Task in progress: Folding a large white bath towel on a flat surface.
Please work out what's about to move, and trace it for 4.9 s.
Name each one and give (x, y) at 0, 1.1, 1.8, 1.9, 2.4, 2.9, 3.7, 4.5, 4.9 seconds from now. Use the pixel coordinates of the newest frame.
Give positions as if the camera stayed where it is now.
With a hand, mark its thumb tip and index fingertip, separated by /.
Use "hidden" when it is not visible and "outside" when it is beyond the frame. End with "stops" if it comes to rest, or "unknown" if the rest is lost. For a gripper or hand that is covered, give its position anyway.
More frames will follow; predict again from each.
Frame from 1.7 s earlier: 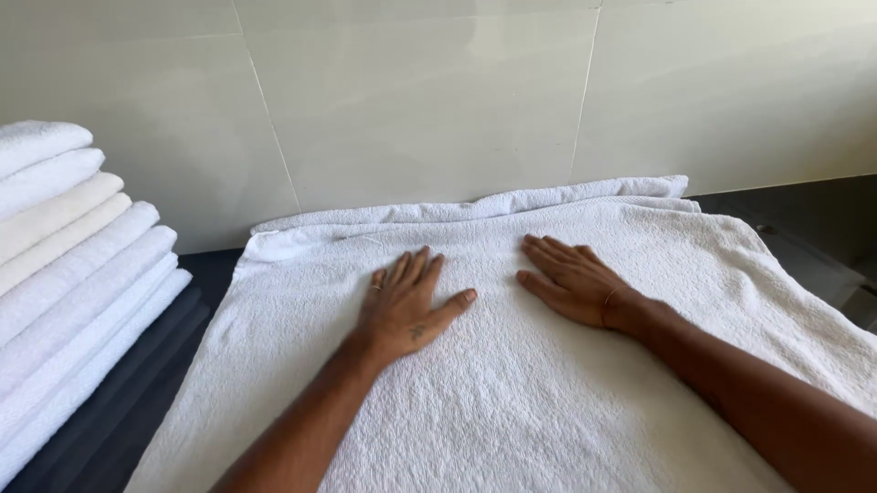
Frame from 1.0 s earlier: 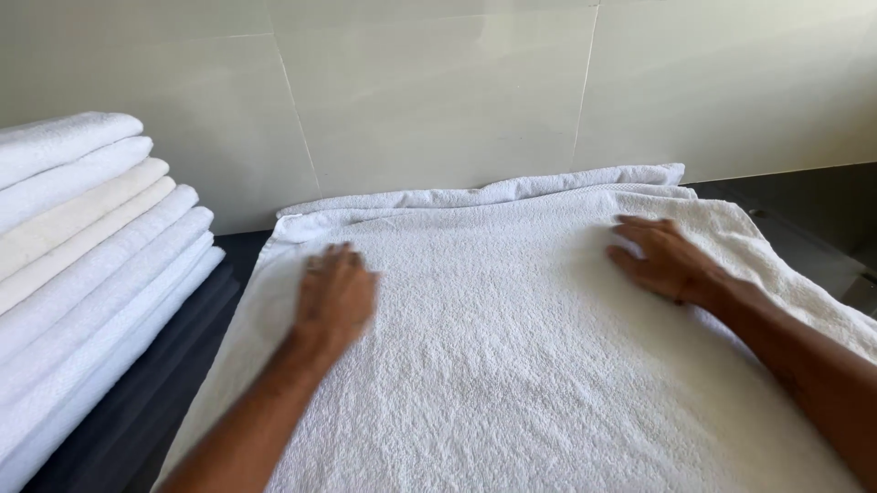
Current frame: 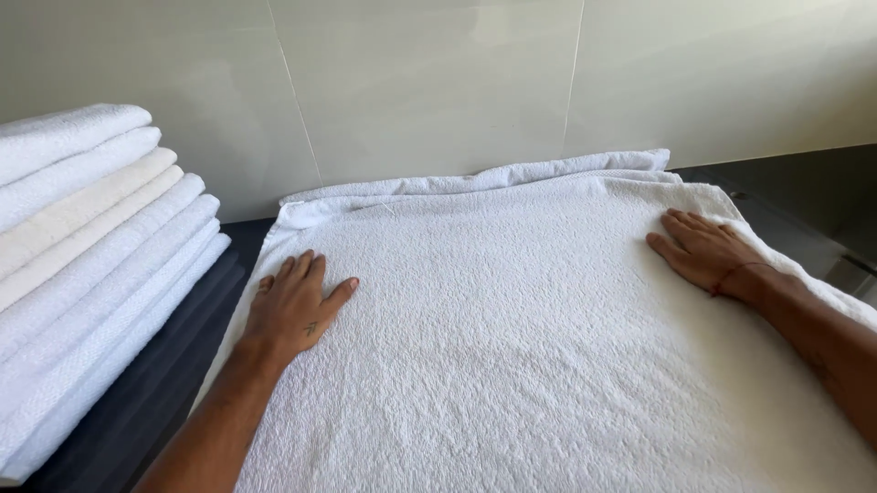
large white bath towel: (500, 336) (494, 342) (506, 336) (509, 343) (515, 357) (513, 349) (524, 363) (517, 357) (514, 350)
left hand: (356, 284)/(319, 258) (378, 321)/(348, 282) (399, 333)/(384, 310) (453, 348)/(425, 318) (497, 369)/(442, 319) (392, 384)/(339, 336) (533, 445)/(466, 373) (308, 434)/(243, 390) (436, 394)/(372, 343)
right hand: (659, 240)/(663, 217) (620, 275)/(621, 239) (638, 292)/(630, 274) (586, 322)/(583, 289) (573, 343)/(570, 294) (674, 311)/(679, 274) (556, 437)/(543, 361) (701, 367)/(688, 311) (658, 371)/(634, 315)

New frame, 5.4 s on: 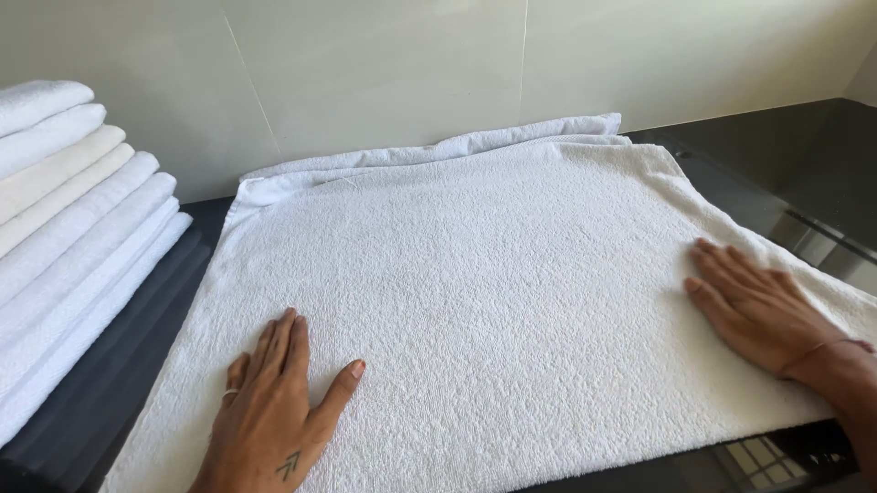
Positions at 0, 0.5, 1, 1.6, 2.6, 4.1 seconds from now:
left hand: (359, 365)/(295, 321) (452, 297)/(390, 259) (398, 295)/(339, 256) (378, 248)/(341, 228) (324, 269)/(276, 244) (367, 289)/(318, 259)
right hand: (693, 288)/(695, 248) (574, 271)/(569, 229) (630, 240)/(628, 208) (571, 224)/(580, 197) (622, 229)/(630, 200) (606, 231)/(612, 204)

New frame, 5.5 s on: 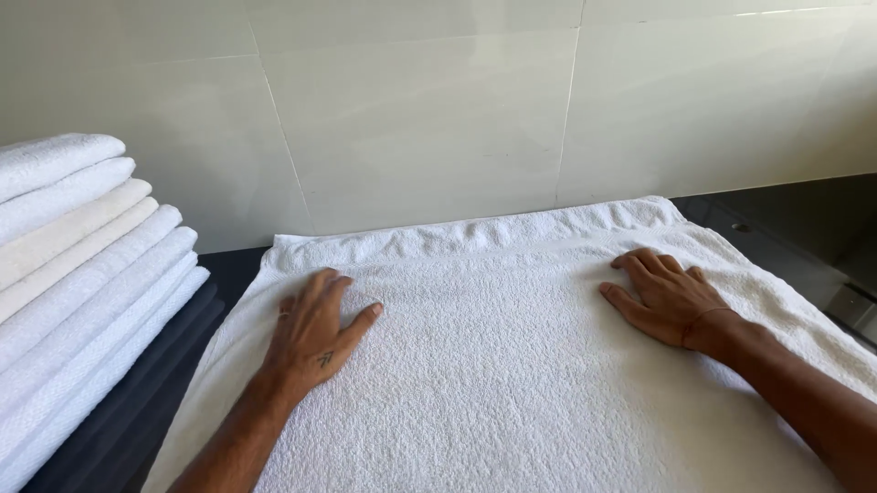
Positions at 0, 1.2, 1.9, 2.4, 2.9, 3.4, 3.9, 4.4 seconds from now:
large white bath towel: (500, 359) (490, 333) (493, 326) (497, 324) (485, 322) (489, 331) (511, 353) (521, 333)
left hand: (376, 312)/(343, 284) (384, 272)/(344, 244) (380, 258)/(347, 231) (355, 259)/(326, 251) (422, 286)/(356, 259) (415, 275)/(351, 247) (397, 318)/(314, 310) (409, 361)/(317, 394)
right hand: (605, 288)/(618, 265) (580, 252)/(590, 220) (565, 237)/(567, 214) (621, 219)/(643, 201) (557, 255)/(606, 233) (560, 260)/(617, 258) (583, 285)/(656, 290) (551, 259)/(613, 211)

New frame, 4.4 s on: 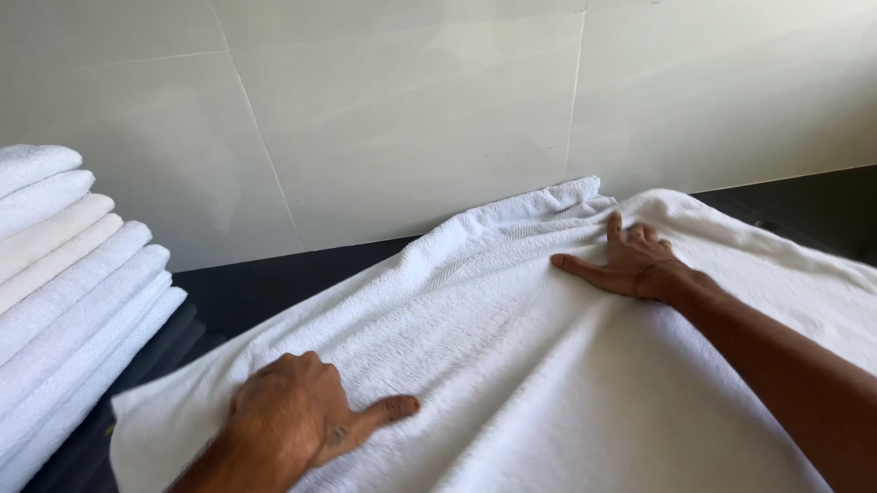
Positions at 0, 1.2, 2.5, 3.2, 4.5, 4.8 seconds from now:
large white bath towel: (534, 363) (531, 346) (516, 351) (523, 354) (504, 370) (502, 366)
left hand: (411, 405)/(306, 448) (420, 334)/(397, 280) (418, 301)/(392, 246) (470, 341)/(388, 290) (418, 335)/(381, 302) (421, 338)/(384, 296)
right hand: (562, 276)/(626, 220) (531, 262)/(554, 218) (589, 272)/(655, 305) (609, 248)/(668, 235) (645, 275)/(646, 267) (688, 287)/(683, 270)

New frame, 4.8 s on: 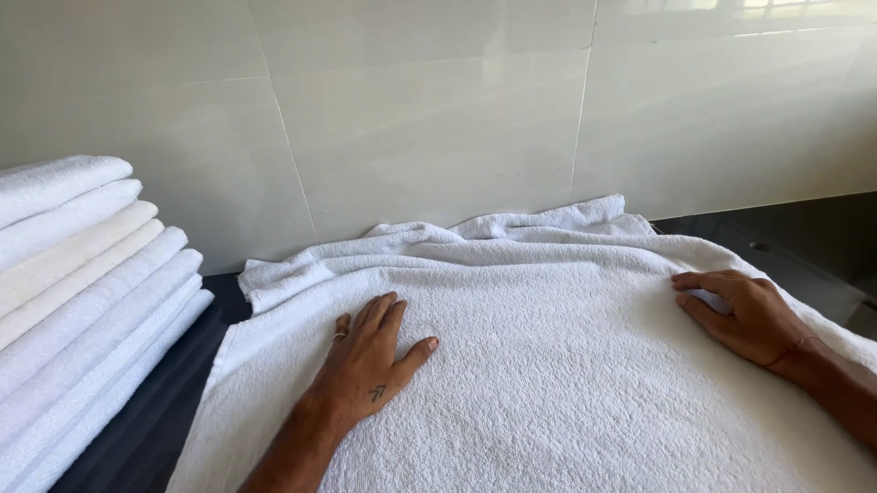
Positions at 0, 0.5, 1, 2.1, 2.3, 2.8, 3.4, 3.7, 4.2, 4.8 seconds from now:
large white bath towel: (507, 370) (502, 364) (503, 365) (517, 387) (516, 384) (516, 372) (497, 342) (502, 332) (494, 337) (513, 328)
left hand: (433, 342)/(397, 303) (434, 339)/(397, 306) (435, 342)/(397, 307) (415, 375)/(362, 341) (423, 400)/(356, 361) (415, 345)/(362, 310) (358, 312)/(334, 287) (298, 344)/(272, 326) (225, 425)/(165, 434) (458, 314)/(433, 291)
right hand: (678, 297)/(674, 282) (634, 342)/(653, 365) (728, 279)/(779, 199) (788, 324)/(851, 340) (784, 331)/(851, 350) (755, 320)/(817, 333) (692, 280)/(735, 287) (713, 283)/(760, 288) (760, 336)/(819, 334) (610, 291)/(617, 252)

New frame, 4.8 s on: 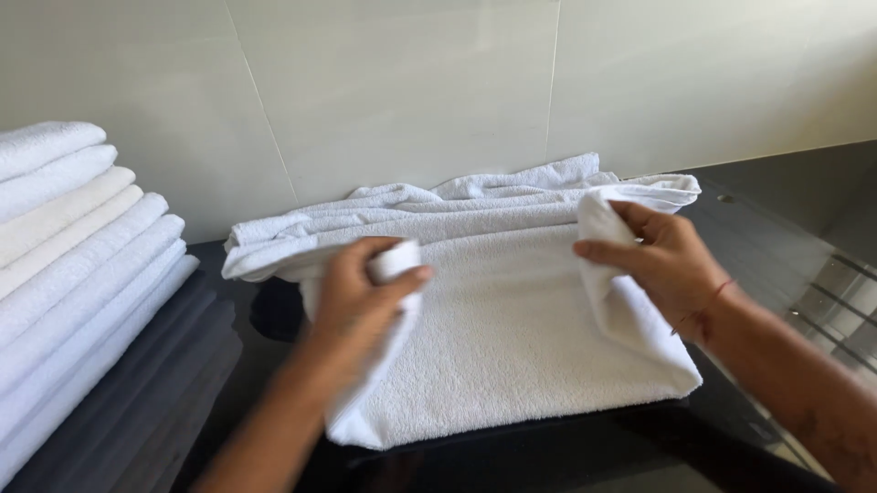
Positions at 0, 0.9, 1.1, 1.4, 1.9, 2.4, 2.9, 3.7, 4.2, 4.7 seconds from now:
large white bath towel: (486, 288) (480, 272) (480, 273) (478, 273) stops
left hand: (429, 273)/(407, 252) (567, 302)/(558, 284) (547, 299)/(559, 285) (551, 296)/(552, 283) (556, 300)/(558, 278) (546, 294)/(530, 305) (540, 291)/(535, 290) (541, 285)/(533, 269) (555, 295)/(541, 266) (556, 310)/(548, 282)
right hand: (583, 248)/(595, 212) (573, 291)/(569, 275) (576, 291)/(576, 268) (576, 282)/(575, 263) (574, 276)/(564, 261) (561, 297)/(559, 276) (561, 289)/(560, 264) (565, 289)/(557, 266) (565, 291)/(557, 263) (552, 305)/(533, 270)

